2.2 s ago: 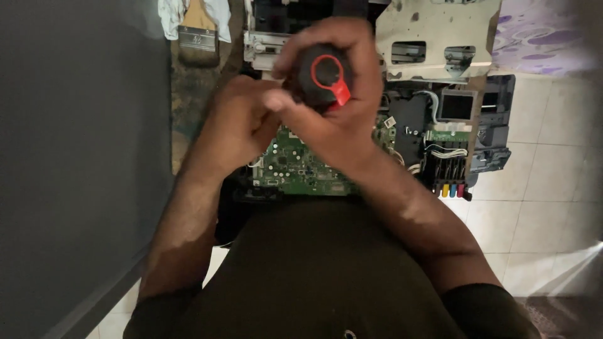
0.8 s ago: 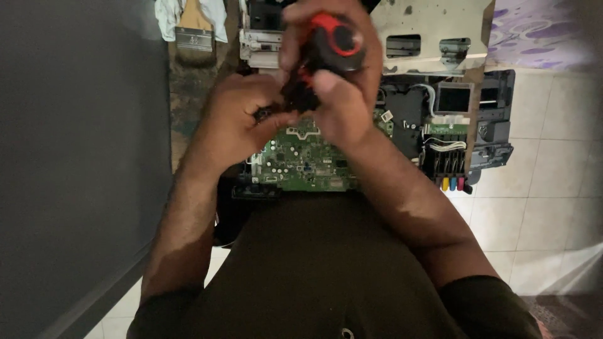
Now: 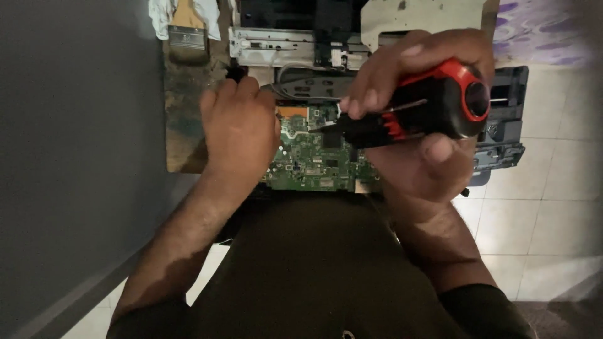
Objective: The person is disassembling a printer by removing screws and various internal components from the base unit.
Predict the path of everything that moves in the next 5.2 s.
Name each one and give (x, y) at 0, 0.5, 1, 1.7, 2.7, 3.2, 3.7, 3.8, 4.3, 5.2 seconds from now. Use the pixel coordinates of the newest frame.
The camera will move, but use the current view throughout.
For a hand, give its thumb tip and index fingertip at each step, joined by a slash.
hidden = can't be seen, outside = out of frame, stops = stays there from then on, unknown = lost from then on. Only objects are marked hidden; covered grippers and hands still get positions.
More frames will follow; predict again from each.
red and black multi-bit screwdriver: (415, 108) (432, 104) (430, 107) (525, 126) outside (264, 86) (195, 64) (196, 63) (199, 68) (172, 104)
left hand: (267, 121)/(266, 110) (261, 116)/(261, 118) (267, 120)/(260, 112) (308, 122)/(304, 121) (373, 127)/(369, 130) (265, 134)/(263, 119) (248, 116)/(236, 108) (249, 116)/(240, 104) (239, 112)/(229, 123) (247, 118)/(234, 116)
right hand: (431, 142)/(416, 69) (443, 138)/(427, 67) (439, 136)/(414, 69) (568, 170)/(558, 79) outside (266, 105)/(256, 27) (179, 78)/(173, 22) (181, 81)/(174, 23) (173, 90)/(177, 37) (143, 130)/(147, 86)

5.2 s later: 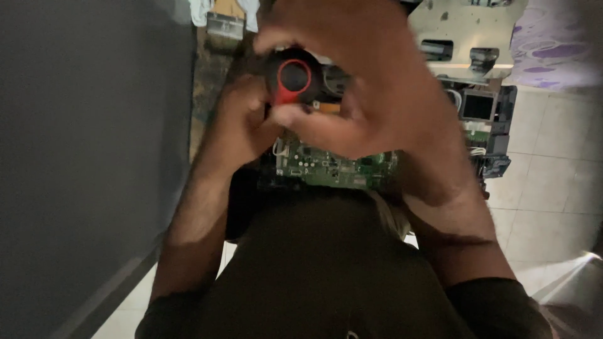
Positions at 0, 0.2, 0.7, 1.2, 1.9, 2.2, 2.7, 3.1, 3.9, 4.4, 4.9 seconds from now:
red and black multi-bit screwdriver: (292, 80) (298, 83) (330, 71) (330, 54) (321, 58) (318, 57) (311, 68) (329, 80) (392, 91) (524, 111) (569, 144)
left hand: (305, 107)/(292, 104) (303, 104)/(284, 106) (310, 107)/(294, 99) (312, 105)/(309, 77) (299, 101)/(291, 111) (293, 108)/(285, 87) (308, 103)/(306, 92) (297, 101)/(282, 107) (285, 124)/(292, 109) (286, 113)/(289, 114) (281, 108)/(280, 110)
right hand: (268, 103)/(262, 61) (269, 83)/(278, 62) (273, 90)/(298, 26) (285, 66)/outside (295, 75)/outside (300, 85)/(308, 3) (278, 93)/(290, 13) (278, 94)/(304, 19) (359, 107)/(361, 58) (549, 134)/(551, 77) outside

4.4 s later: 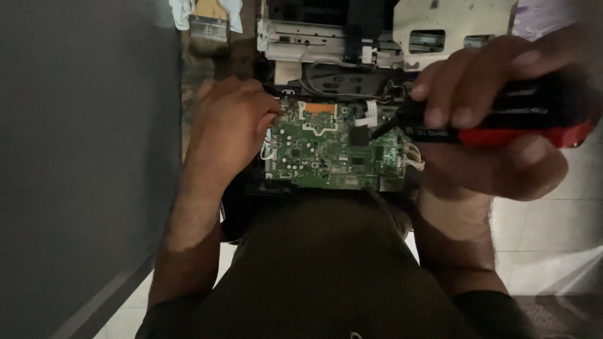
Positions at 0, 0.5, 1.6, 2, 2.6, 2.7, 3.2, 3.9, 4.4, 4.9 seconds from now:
red and black multi-bit screwdriver: (495, 115) (556, 143) outside outside (434, 126) (410, 153) (395, 211) (393, 207) stops
left hand: (272, 117)/(276, 118) (267, 112)/(267, 114) (414, 117)/(406, 116) (433, 121)/(433, 119) (414, 158)/(403, 155) (408, 174)/(410, 146) (365, 217)/(383, 164) (363, 216)/(377, 152) (369, 210)/(378, 149) (371, 211)/(379, 149)
right hand: (522, 138)/(521, 77) (602, 168)/outside outside outside (473, 137)/(481, 68) (470, 135)/(474, 86) (410, 158)/(411, 144) (409, 147)/(405, 146) (411, 149)/(408, 150) (414, 147)/(412, 148)

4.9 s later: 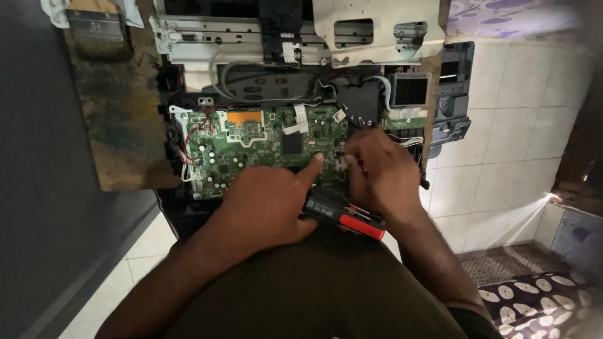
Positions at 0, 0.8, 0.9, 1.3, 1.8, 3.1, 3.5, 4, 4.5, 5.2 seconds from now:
white and yellow wire bundle with connectors: (346, 160) (347, 165) (348, 164) (355, 153) (352, 149) (353, 152) (352, 152) (353, 161) (350, 164) (367, 161)
right hand: (352, 153)/(351, 155) (347, 164)/(349, 162) (352, 168)/(351, 165) (354, 155)/(352, 146) (351, 152)/(356, 157) (353, 160)/(357, 157) (359, 161)/(359, 156) (348, 175)/(353, 155) (354, 171)/(356, 167) (358, 171)/(359, 162)

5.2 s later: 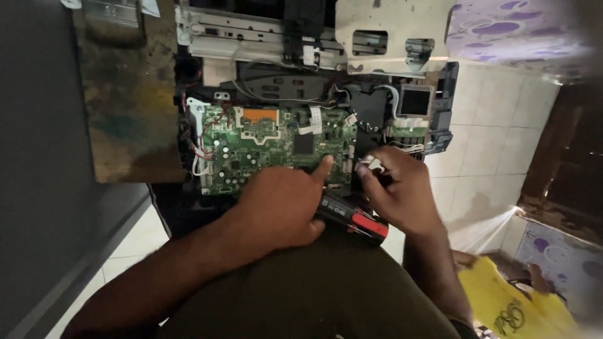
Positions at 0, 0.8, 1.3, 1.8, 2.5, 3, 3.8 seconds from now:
red and black multi-bit screwdriver: (351, 217) outside (143, 76) (178, 80) (189, 80) (195, 77) (202, 76)
white and yellow wire bundle with connectors: (371, 164) (363, 167) (358, 168) stops
red and black twisted wire: (221, 116) (221, 116) (221, 116) (227, 118) (230, 111) stops
left hand: (318, 223)/(327, 160) (141, 131)/(119, 140) (188, 117)/(168, 117) (204, 126)/(188, 109) (210, 124)/(185, 104) (201, 119)/(184, 116) (205, 123)/(196, 118)
right hand: (362, 173)/(363, 165) (278, 178)/(284, 149) (233, 134)/(234, 120) (231, 129)/(231, 122) (230, 121)/(233, 122) (217, 156)/(206, 145) (213, 164)/(210, 165)

